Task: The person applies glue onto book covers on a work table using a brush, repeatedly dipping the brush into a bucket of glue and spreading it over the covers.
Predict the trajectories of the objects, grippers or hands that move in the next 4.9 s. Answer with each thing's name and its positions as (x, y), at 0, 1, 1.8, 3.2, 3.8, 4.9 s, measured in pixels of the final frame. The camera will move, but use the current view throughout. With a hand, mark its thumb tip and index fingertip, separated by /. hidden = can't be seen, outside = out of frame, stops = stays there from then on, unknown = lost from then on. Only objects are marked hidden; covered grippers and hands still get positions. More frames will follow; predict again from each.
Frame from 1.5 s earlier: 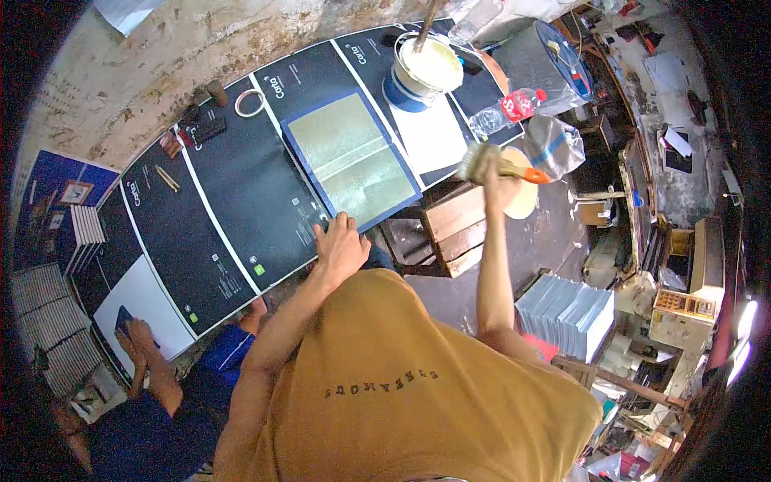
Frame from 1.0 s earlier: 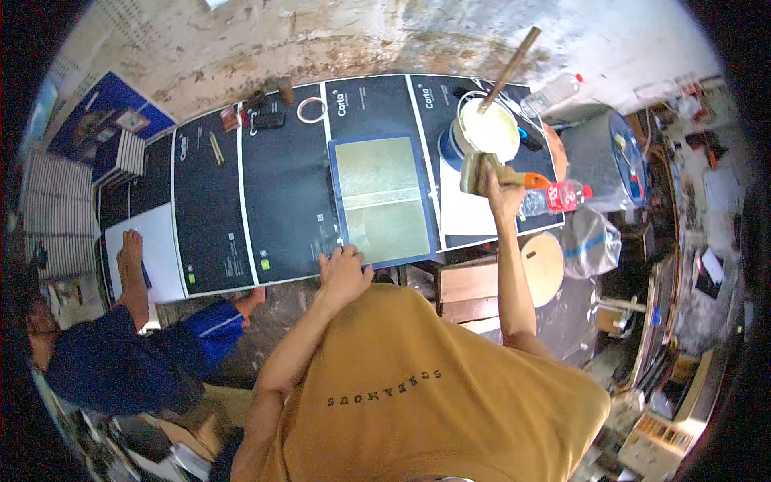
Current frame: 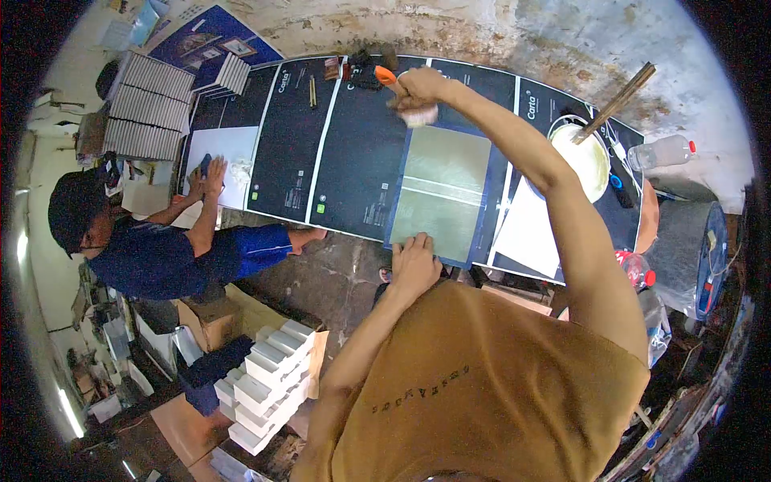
wide glue brush with orange handle: (405, 96) (483, 195) (562, 354) (523, 283) (459, 153) (404, 288)
left hand: (437, 263)/(428, 243) (427, 261)/(408, 232) (505, 209)/(495, 191) (398, 171)/(390, 148) (400, 172)/(400, 172) (394, 176)/(391, 175)
right hand: (396, 108)/(410, 96) (492, 216)/(498, 195) (565, 359)/(570, 345) (524, 274)/(533, 274) (439, 145)/(455, 157) (410, 295)/(406, 286)

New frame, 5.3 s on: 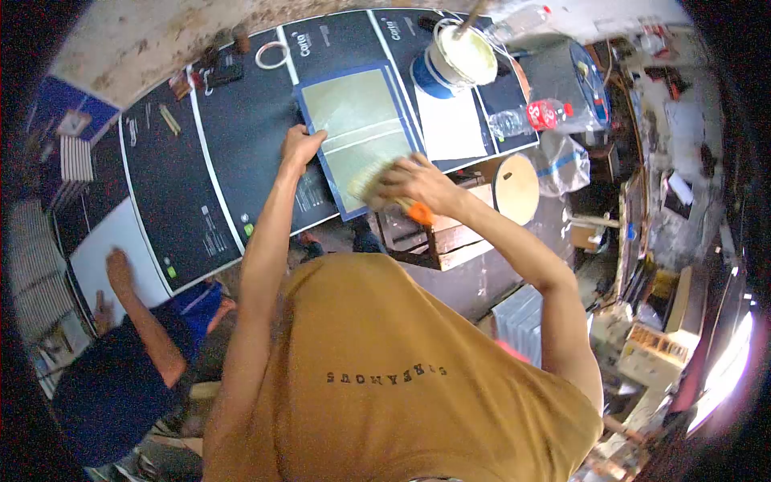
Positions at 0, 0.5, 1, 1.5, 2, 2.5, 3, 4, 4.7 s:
wide glue brush with orange handle: (393, 198) (476, 197) (496, 254) (509, 151) (520, 38) (509, 29) (495, 37) (425, 126) (485, 164)
blue-edged book cover: (361, 137) (364, 138) (213, 204) (168, 237) (174, 230) stops
left hand: (324, 134)/(317, 136) (324, 135)/(318, 136) (182, 215)/(180, 220) (141, 255)/(136, 254) (265, 320)/(275, 315) (318, 323)/(326, 314) (282, 268)/(275, 267) (369, 207)/(346, 151) (369, 206)/(346, 151)
right hand: (399, 200)/(382, 191) (468, 193)/(471, 196) (498, 252)/(490, 250) (525, 155)/(511, 149) (522, 31)/(521, 35) (510, 19)/(508, 28) (485, 18)/(492, 24) (404, 121)/(410, 123) (471, 155)/(478, 164)

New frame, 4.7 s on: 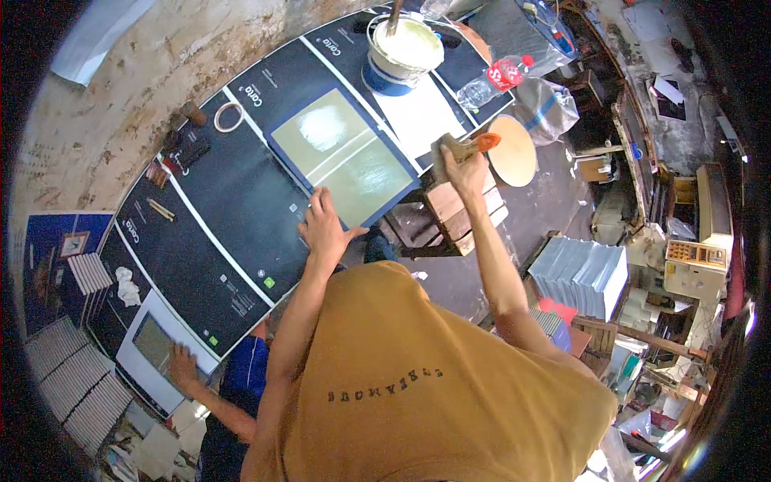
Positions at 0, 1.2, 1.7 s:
wide glue brush with orange handle: (460, 151) (384, 65) (326, 72)
right hand: (444, 147)/(454, 152) (353, 60)/(359, 55) (324, 90)/(323, 84)

